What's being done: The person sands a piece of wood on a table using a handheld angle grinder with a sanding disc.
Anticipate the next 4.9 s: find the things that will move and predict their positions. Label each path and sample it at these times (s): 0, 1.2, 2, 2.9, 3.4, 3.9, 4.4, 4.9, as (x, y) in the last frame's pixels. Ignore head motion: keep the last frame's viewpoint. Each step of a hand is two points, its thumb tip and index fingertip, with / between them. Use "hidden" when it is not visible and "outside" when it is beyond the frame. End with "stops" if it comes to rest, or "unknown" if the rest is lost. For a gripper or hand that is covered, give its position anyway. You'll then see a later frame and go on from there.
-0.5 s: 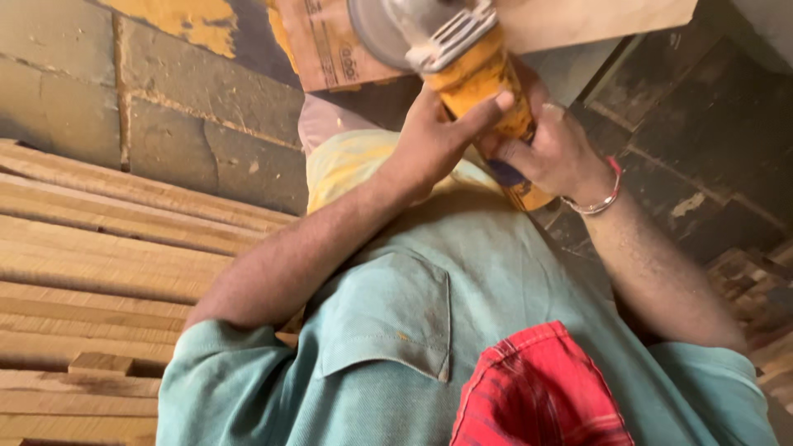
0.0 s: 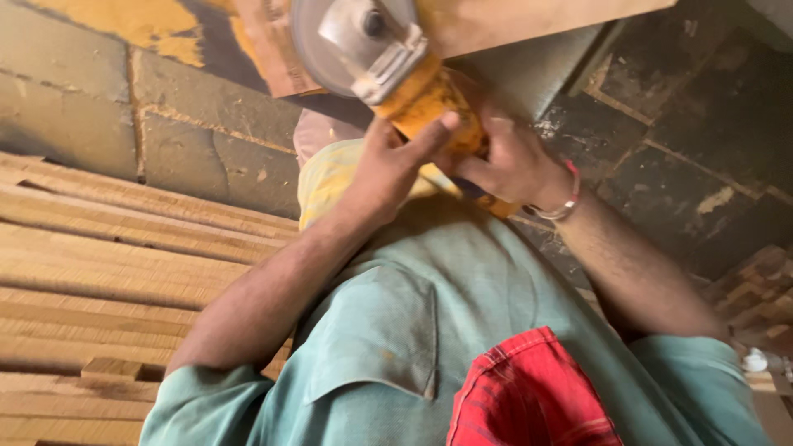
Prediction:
yellow angle grinder: (411, 89) (461, 72) (516, 52) (475, 73) (467, 72) (437, 87) (449, 94) (459, 85)
left hand: (451, 118)/(453, 95) (489, 115)/(478, 94) (537, 93)/(519, 90) (499, 121)/(484, 96) (500, 116)/(490, 87) (474, 114)/(457, 95) (486, 129)/(470, 101) (487, 126)/(474, 99)
right hand: (441, 160)/(439, 84) (471, 152)/(492, 70) (505, 127)/(545, 63) (476, 154)/(514, 69) (479, 155)/(490, 87) (456, 157)/(465, 74) (460, 167)/(475, 84) (457, 165)/(490, 84)

